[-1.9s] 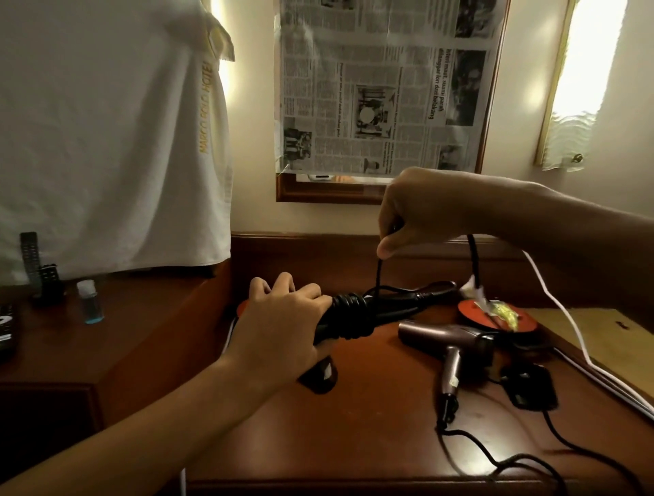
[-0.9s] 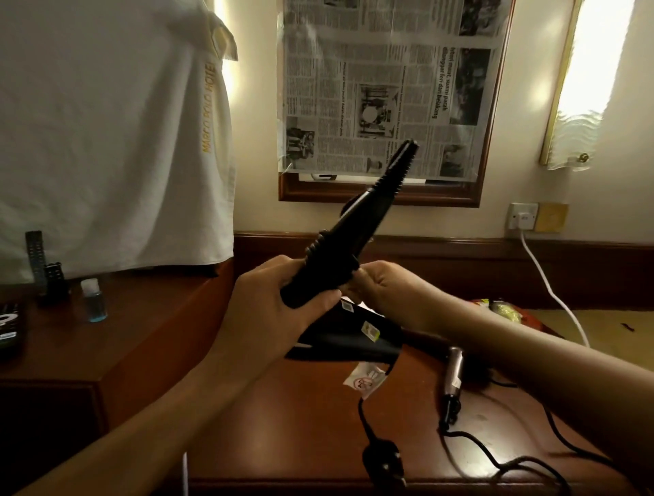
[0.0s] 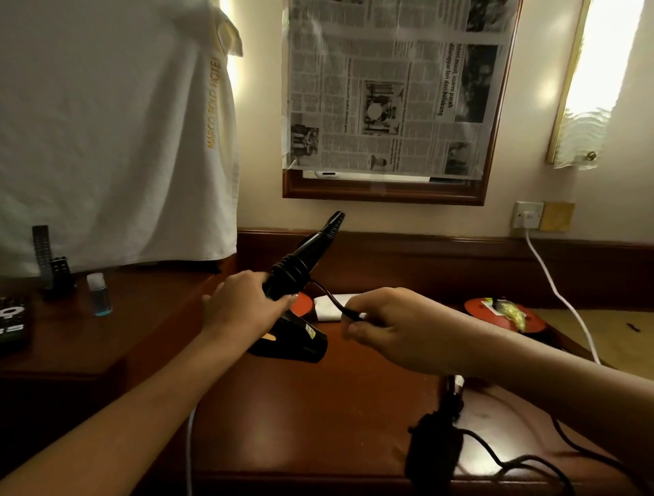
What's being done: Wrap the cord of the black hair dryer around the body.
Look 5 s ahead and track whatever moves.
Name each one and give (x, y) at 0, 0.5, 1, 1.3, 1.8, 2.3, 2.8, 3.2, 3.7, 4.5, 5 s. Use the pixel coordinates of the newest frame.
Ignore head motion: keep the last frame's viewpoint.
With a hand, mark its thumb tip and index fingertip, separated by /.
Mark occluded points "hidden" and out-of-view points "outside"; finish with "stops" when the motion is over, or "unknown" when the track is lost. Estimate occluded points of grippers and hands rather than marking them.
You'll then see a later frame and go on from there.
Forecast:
black hair dryer: (276, 312) (285, 349) (315, 376) (322, 313) (281, 307) (293, 344) (330, 358) (330, 366) (327, 369) (312, 360) (318, 361)
left hand: (298, 290)/(278, 289) (314, 340)/(300, 325) (345, 384)/(347, 361) (335, 310)/(337, 289) (296, 289)/(287, 280) (324, 329)/(307, 321) (343, 369)/(336, 334) (337, 381)/(332, 337) (344, 372)/(339, 333) (327, 364)/(313, 351) (323, 354)/(320, 334)
right hand: (342, 320)/(343, 336) (353, 246)/(346, 253) (368, 261)/(356, 265) (367, 261)/(357, 263) (351, 303)/(323, 267) (322, 287)/(327, 311) (332, 295)/(347, 312) (340, 329)/(359, 340) (347, 328)/(378, 352) (333, 348)/(322, 313) (335, 340)/(329, 325)

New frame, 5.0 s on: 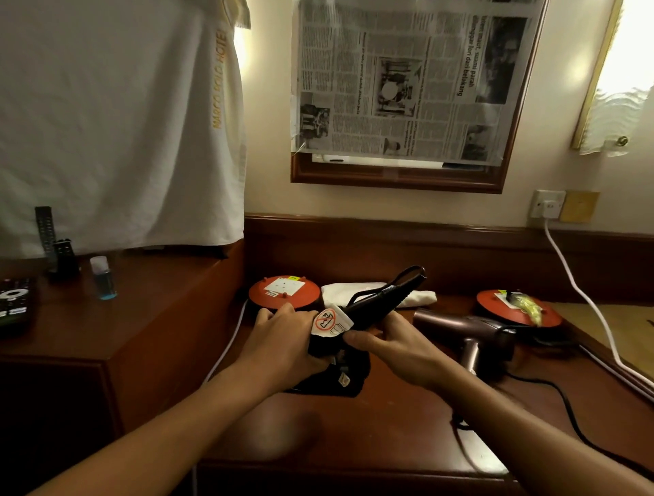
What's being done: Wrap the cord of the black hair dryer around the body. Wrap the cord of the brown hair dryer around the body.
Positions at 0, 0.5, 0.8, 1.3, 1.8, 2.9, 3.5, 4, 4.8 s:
black hair dryer: (327, 353) (319, 353) (316, 355) (314, 363) (318, 358) (311, 349) (311, 363) (304, 373) (303, 365)
left hand: (333, 345)/(329, 324) (314, 389)/(307, 346) (301, 382)/(303, 350) (293, 405)/(304, 355) (293, 395)/(303, 353) (330, 316)/(316, 318) (326, 335)/(309, 348) (316, 325)/(304, 340) (315, 309)/(317, 315)
right hand: (345, 331)/(340, 316) (341, 374)/(339, 350) (344, 368)/(342, 352) (344, 381)/(339, 363) (350, 368)/(344, 364) (367, 317)/(362, 335) (344, 352)/(349, 364) (350, 376)/(350, 382) (384, 358)/(380, 360)

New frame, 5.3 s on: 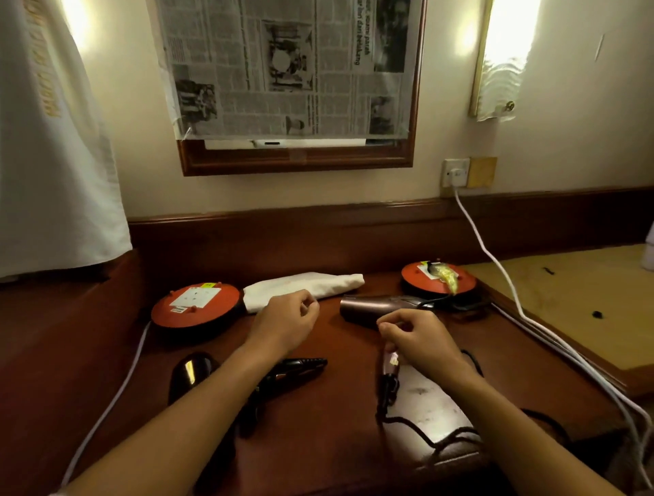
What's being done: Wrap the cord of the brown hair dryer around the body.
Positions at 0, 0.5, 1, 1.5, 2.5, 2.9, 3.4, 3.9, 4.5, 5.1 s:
brown hair dryer: (391, 312) (391, 312) (391, 312) (391, 312) (391, 312) (391, 312) (391, 312) (397, 313) (390, 273) (340, 279)
left hand: (317, 301)/(316, 309) (399, 275)/(399, 276) (433, 261)/(430, 256) (433, 268)/(438, 260) (442, 250)/(428, 257) (397, 220)/(389, 238) (314, 287)/(320, 300) (315, 361)/(329, 375) (324, 403)/(342, 391) (367, 310)/(348, 242)
right hand: (382, 324)/(376, 326) (450, 277)/(444, 274) (458, 267)/(449, 263) (448, 266)/(442, 268) (463, 274)/(451, 266) (450, 281)/(447, 258) (409, 347)/(426, 367) (383, 350)/(392, 362) (406, 289)/(398, 309) (377, 261)/(379, 286)

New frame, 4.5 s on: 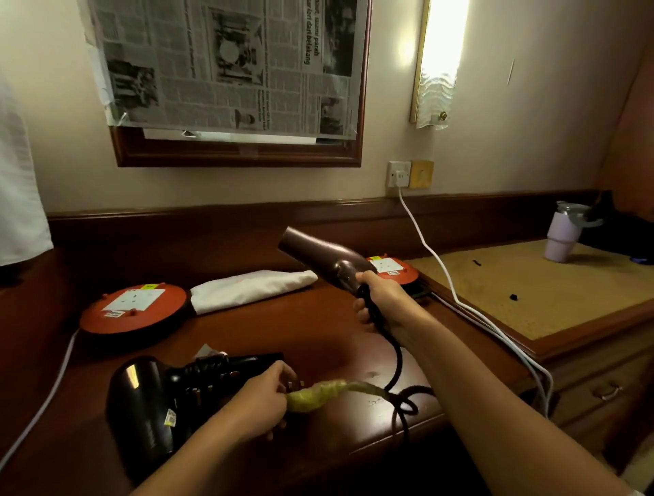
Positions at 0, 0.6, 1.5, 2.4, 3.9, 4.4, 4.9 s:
brown hair dryer: (342, 266) (294, 272) (284, 334) (280, 357) (205, 342) (200, 354) (217, 383)
left hand: (281, 395)/(298, 381) (321, 299)/(302, 234) (313, 268)/(300, 265) (325, 301)/(322, 277) (271, 321)/(266, 290) (265, 323)/(290, 313) (290, 360)/(299, 349)
right hand: (358, 278)/(351, 297) (330, 250)/(333, 273) (320, 271)/(321, 308) (324, 325)/(337, 344) (295, 286)/(303, 307) (302, 328)/(323, 363) (304, 351)/(338, 368)

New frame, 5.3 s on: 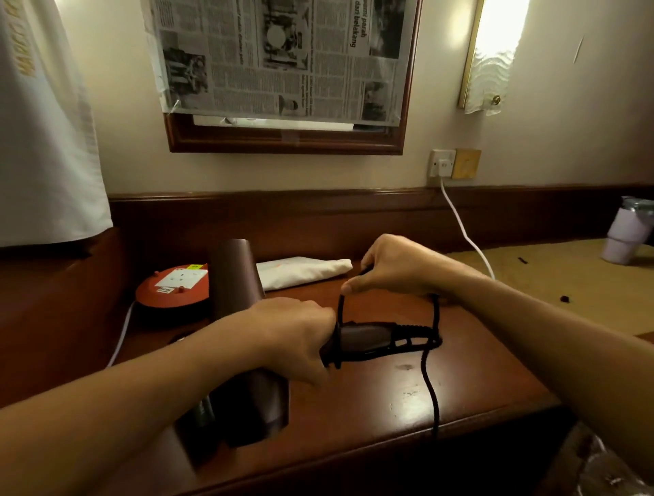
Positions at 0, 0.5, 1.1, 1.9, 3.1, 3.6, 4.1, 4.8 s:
brown hair dryer: (245, 353) (237, 331) (251, 349) (240, 330) (257, 339) (234, 322) (213, 308) (242, 374)
left hand: (326, 375)/(327, 344) (312, 336)/(305, 311) (321, 319)/(320, 302) (327, 338)/(326, 310) (350, 326)/(351, 292) (346, 341)/(348, 299) (313, 283)/(292, 260) (332, 346)/(351, 322)
right hand: (338, 287)/(371, 293) (361, 323)/(356, 332) (345, 325)/(374, 359) (339, 293)/(356, 310) (363, 318)/(400, 324) (340, 277)/(375, 296) (340, 289)/(333, 305) (359, 325)/(400, 346)

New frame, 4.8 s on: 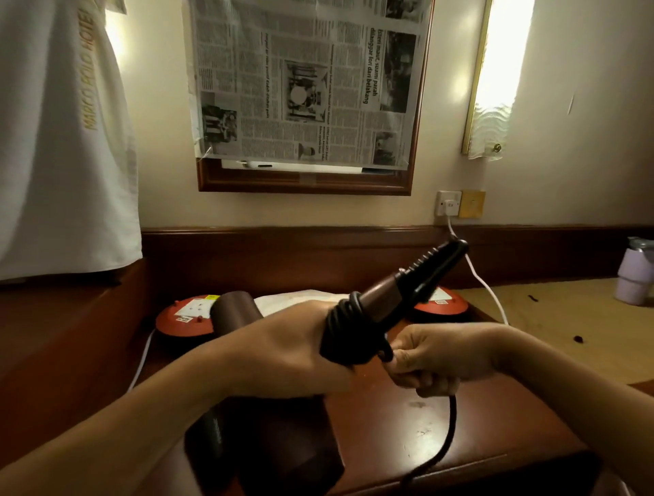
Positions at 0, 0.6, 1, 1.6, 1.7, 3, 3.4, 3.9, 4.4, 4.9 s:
brown hair dryer: (271, 399) (253, 351) (245, 352) (240, 343) (257, 373) (244, 359) (248, 350) (281, 382) (294, 402) (293, 403)
left hand: (352, 375)/(369, 353) (361, 366)/(350, 340) (342, 366)/(326, 346) (333, 333)/(313, 316) (338, 334)/(345, 323) (349, 354)/(336, 328) (340, 311)/(312, 304) (348, 338)/(355, 328) (359, 350)/(364, 333) (373, 391)/(362, 334)
right hand: (375, 356)/(414, 378) (370, 335)/(370, 351) (366, 337)/(372, 361) (345, 343)/(340, 381) (338, 365)/(344, 406) (370, 298)/(390, 325) (351, 305)/(340, 330) (358, 336)/(351, 360) (358, 348)/(340, 363) (350, 345)/(340, 353)

